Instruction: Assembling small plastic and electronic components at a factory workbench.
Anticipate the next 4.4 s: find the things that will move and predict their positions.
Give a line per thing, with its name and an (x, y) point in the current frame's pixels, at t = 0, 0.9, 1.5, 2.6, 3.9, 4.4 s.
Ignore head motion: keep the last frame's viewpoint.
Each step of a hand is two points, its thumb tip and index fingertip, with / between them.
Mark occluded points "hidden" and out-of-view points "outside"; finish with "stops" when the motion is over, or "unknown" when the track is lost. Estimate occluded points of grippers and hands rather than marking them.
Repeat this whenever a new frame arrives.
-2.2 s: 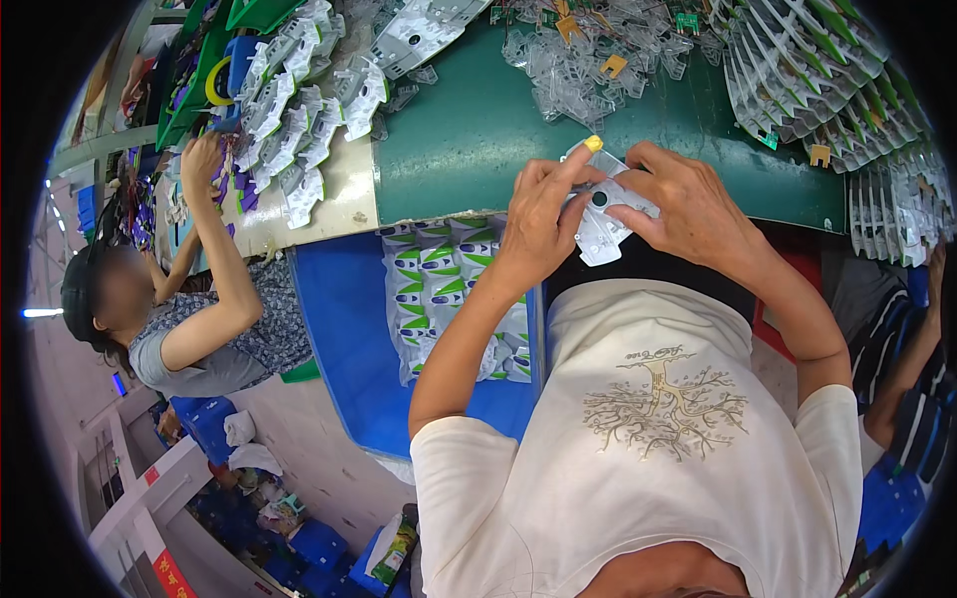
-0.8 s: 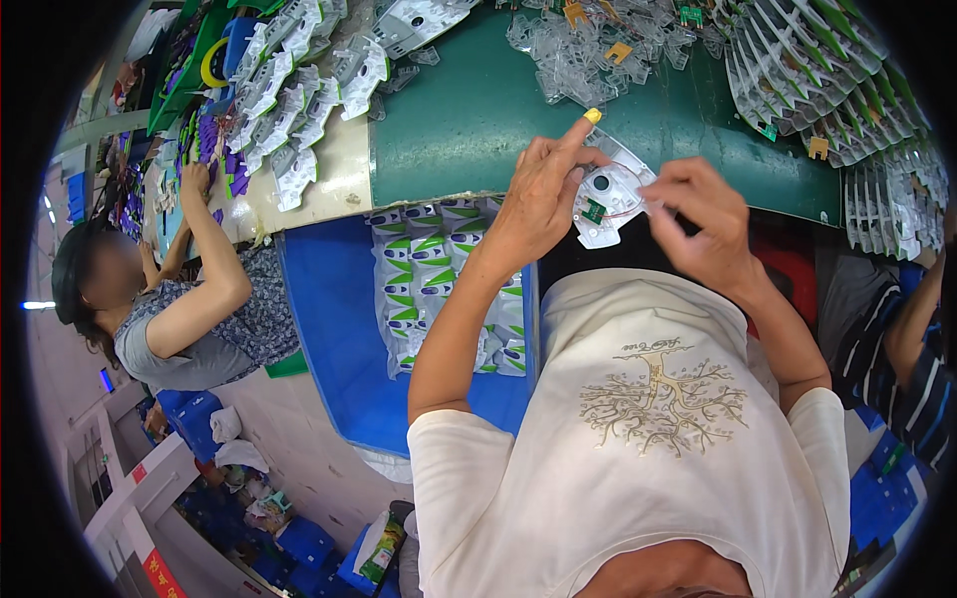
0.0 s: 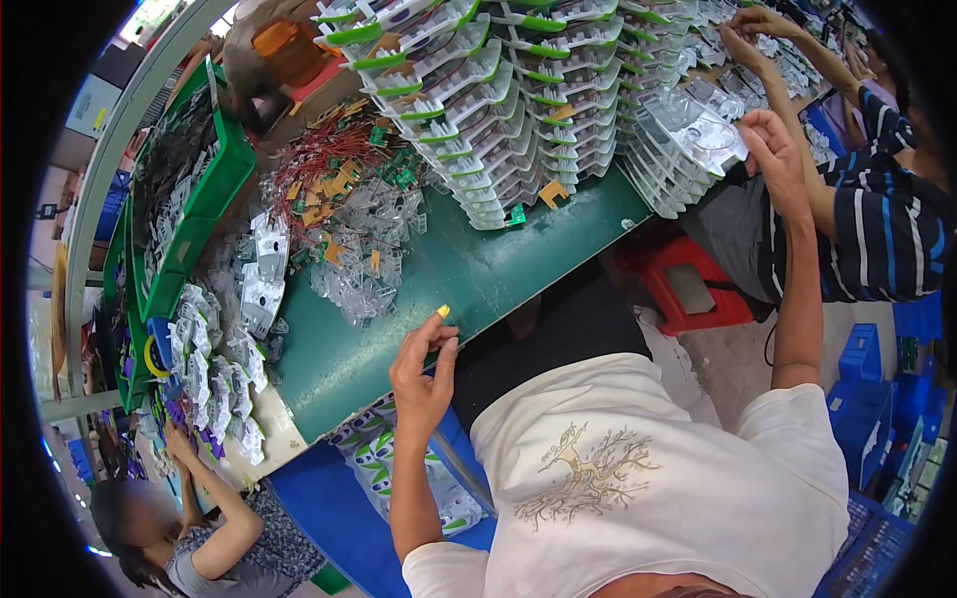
white plastic housing: (700, 132) (653, 141) stops
white plastic housing: (260, 306) (260, 306) (260, 306) (260, 306) (314, 359) (436, 352)
small circuit board with wires: hidden (388, 248) (434, 327) (456, 317) (472, 298) (465, 291)
left hand: (449, 343)/(440, 313) (450, 344)/(444, 327) (418, 352)/(416, 343) (435, 336)/(412, 319) (344, 388)/(332, 375) (473, 375)/(449, 361)
right hand: (742, 129)/(740, 120) (376, 231)/(374, 223) (407, 267)/(418, 306) (448, 323)/(448, 318) (459, 290)/(460, 288) (453, 341)/(452, 336)

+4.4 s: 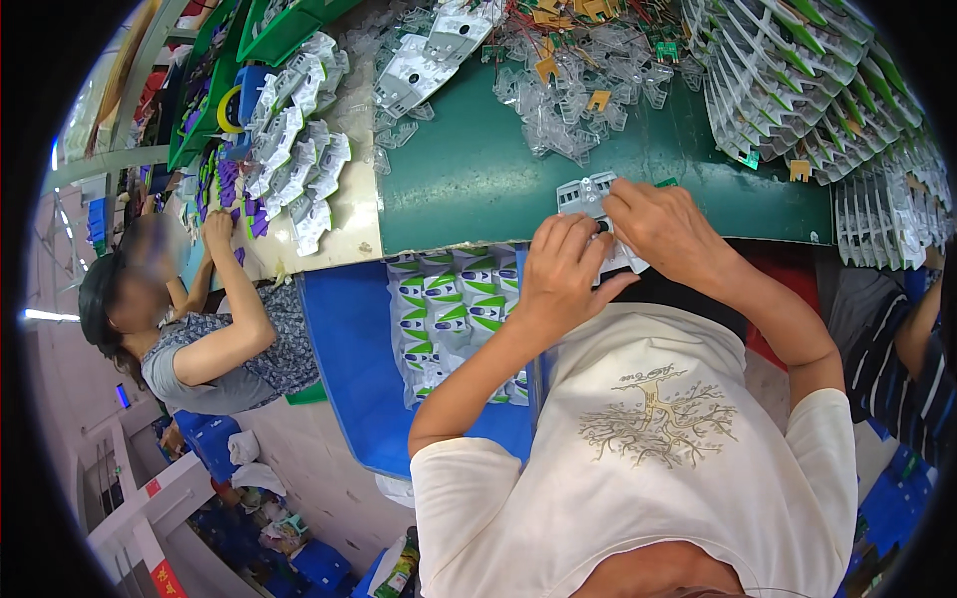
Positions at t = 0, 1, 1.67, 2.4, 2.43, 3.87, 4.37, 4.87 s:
white plastic housing: (601, 224) (600, 234) (610, 237) (615, 238) (615, 239) (915, 217) stops
small circuit board with wires: (665, 185) (681, 194) (689, 191) hidden hidden hidden hidden hidden
clear plastic piece: hidden (541, 194) (593, 199) (599, 191) (599, 193) (894, 165) hidden hidden
left hand: (620, 269)/(611, 241) (538, 230)/(538, 203) (581, 231)/(594, 213) (595, 229)/(623, 179) (594, 229)/(622, 179) (625, 223)/(637, 203) (609, 225)/(615, 207) (617, 231)/(625, 217)
right hand: (622, 225)/(627, 219) (641, 231)/(623, 219) (631, 221)/(624, 213) (641, 238)/(643, 218) (647, 241)/(643, 225) (928, 245)/(929, 237) (824, 230)/(831, 219) (604, 92)/(606, 68)

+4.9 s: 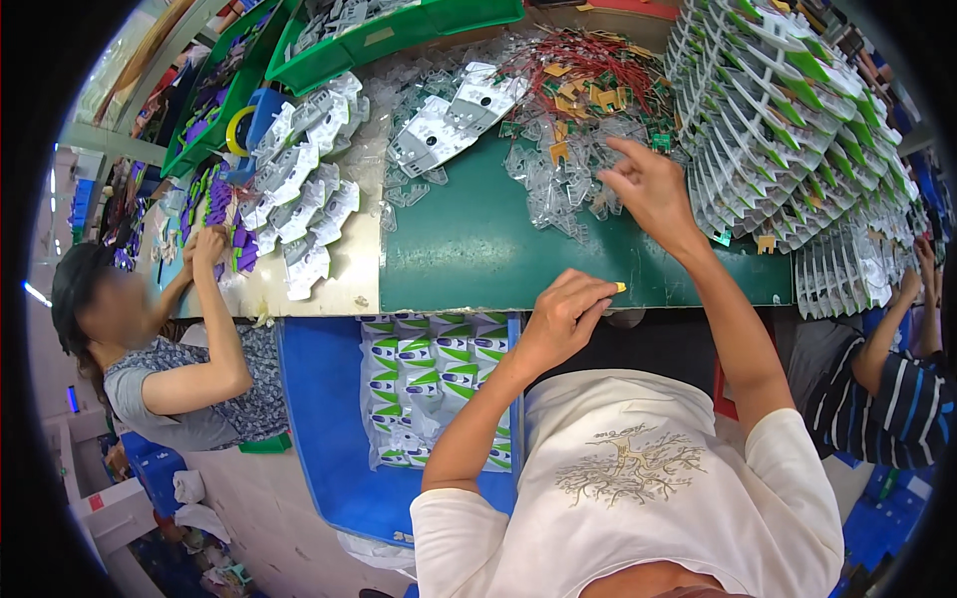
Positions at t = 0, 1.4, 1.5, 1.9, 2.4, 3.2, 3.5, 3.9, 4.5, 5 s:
white plastic housing: (429, 138) (429, 138) (429, 138) (429, 138) (429, 138) (423, 119) (517, 228) (579, 285) (584, 296) (603, 299)
small circuit board with wires: hidden (684, 321) (688, 319) (644, 297) (634, 286) (643, 291) (675, 281) hidden hidden hidden
clear plastic piece: hidden hidden hidden hidden hidden hidden hidden hidden (559, 200) (507, 265)
left hand: (606, 302)/(615, 290) (586, 265)/(588, 248) (586, 270)/(586, 251) (599, 285)/(600, 263) (600, 284)/(593, 264) (418, 144)/(426, 128) (503, 272)/(518, 259) (562, 323)/(576, 315) (552, 220)/(568, 206) (487, 280)/(479, 271)
right hand: (606, 175)/(609, 153) (662, 286)/(663, 287) (656, 289)/(652, 287) (612, 279)/(601, 269) (610, 286)/(608, 278) (622, 272)/(622, 272) (664, 262)/(661, 259) (615, 287)/(618, 280) (615, 290)/(608, 284) (634, 298)/(623, 286)

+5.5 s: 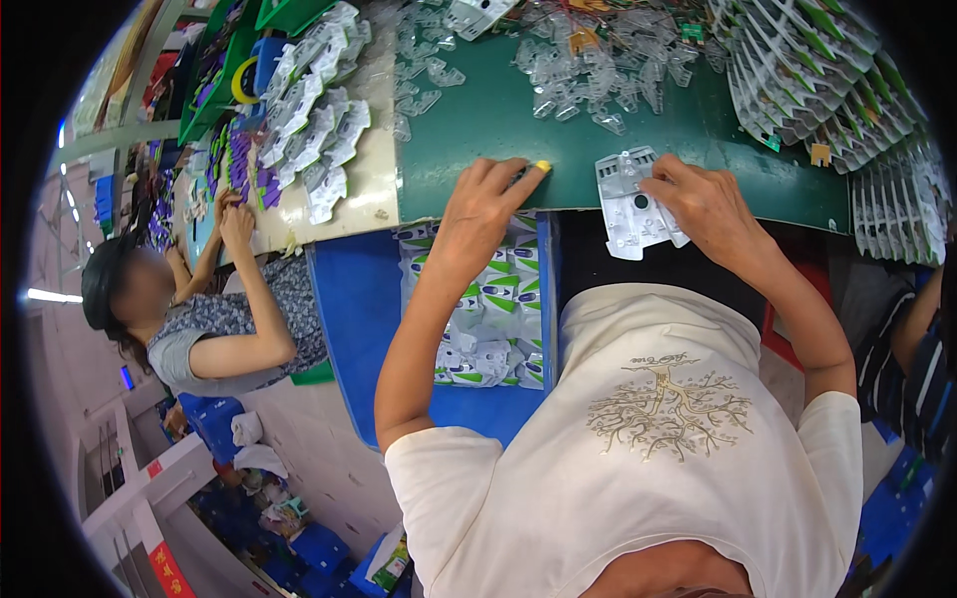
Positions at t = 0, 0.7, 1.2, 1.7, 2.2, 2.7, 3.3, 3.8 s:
white plastic housing: (639, 203) (645, 210) (644, 208) (649, 212) (638, 205) (683, 217) (922, 201) (933, 206)
small circuit board with wires: hidden hidden hidden (639, 207) (646, 238) (674, 246) (924, 217) hidden
clear plastic piece: (523, 176) (627, 166) (639, 163) (644, 169) (632, 159) (664, 173) (905, 156) hidden
left hand: (510, 197)/(540, 168) (626, 206)/(634, 184) (628, 197)/(635, 139) (625, 197)/(643, 138) (610, 186)/(629, 130) (572, 168)/(577, 132) (585, 173)/(585, 153) (601, 174)/(602, 157)
right hand: (672, 198)/(656, 187) (659, 190)/(661, 181) (664, 218)/(671, 196) (667, 237)/(658, 223) (658, 243)/(653, 228) (738, 229)/(745, 216) unknown

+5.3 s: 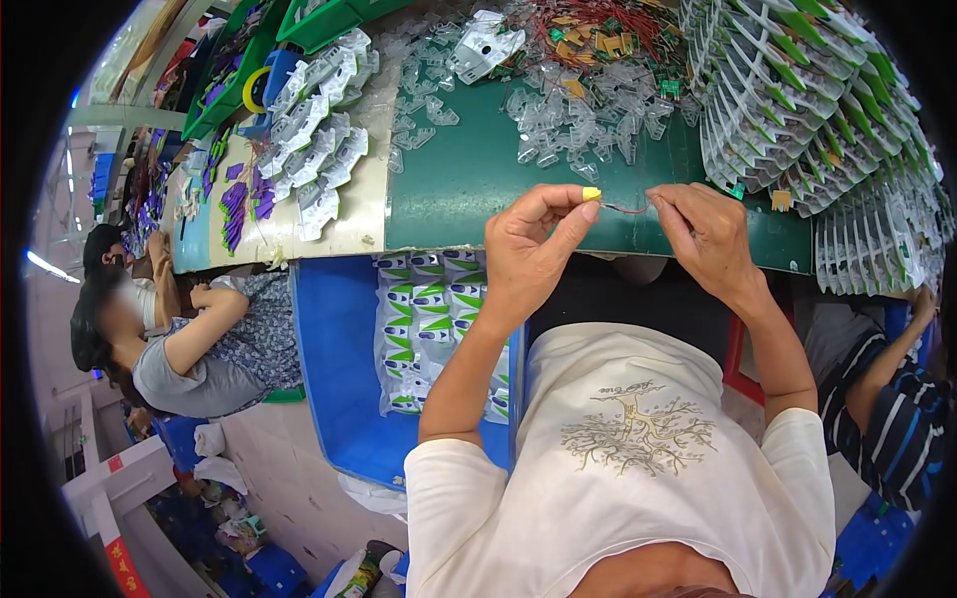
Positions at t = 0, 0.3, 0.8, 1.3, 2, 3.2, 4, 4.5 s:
small circuit board with wires: (658, 212) (647, 226) (621, 207) hidden hidden hidden hidden hidden
small circuit board with wires: hidden hidden hidden hidden (568, 52) (665, 265) (637, 224) (664, 202)
left hand: (588, 211)/(589, 192) (585, 216)/(587, 198) (556, 190)/(551, 173) (498, 226)/(496, 211) (532, 229)/(533, 215) (608, 223)/(611, 203) (598, 228)/(595, 209) (490, 82)/(493, 52)
right hand: (660, 203)/(658, 193) (637, 227)/(633, 208) (614, 199)/(609, 190) (553, 306)/(554, 298) (549, 79)/(558, 78) (691, 202)/(693, 253) (613, 226)/(611, 218) (653, 189)/(651, 189)

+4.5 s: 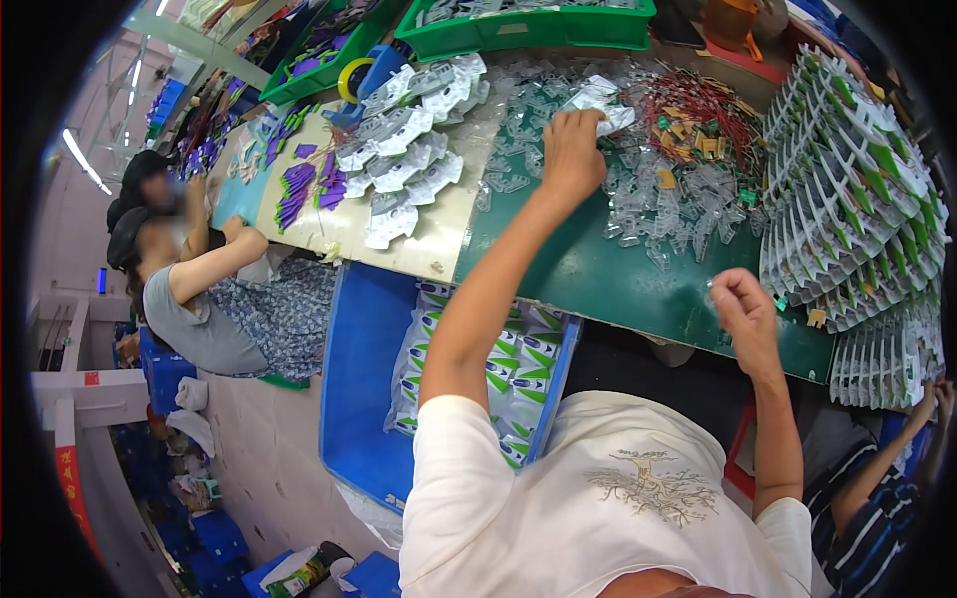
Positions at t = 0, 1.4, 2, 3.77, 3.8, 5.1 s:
white plastic housing: (598, 105) (659, 329) (641, 332) (667, 330) (668, 330) (676, 350)
small circuit board with wires: (721, 303) (726, 315) (724, 327) hidden hidden hidden
clear plastic piece: hidden hidden (617, 228) (655, 294) (656, 295) (665, 309)
left hand: (589, 147)/(601, 121) (619, 337)/(642, 333) (608, 243)/(607, 223) (648, 323)/(658, 313) (648, 324)/(662, 312) (632, 319)/(650, 271)
right hand: (714, 289)/(712, 289) (708, 313)/(708, 305) (666, 334)/(656, 320) (682, 332)/(691, 316) (681, 335)/(690, 318) (699, 355)/(705, 343)

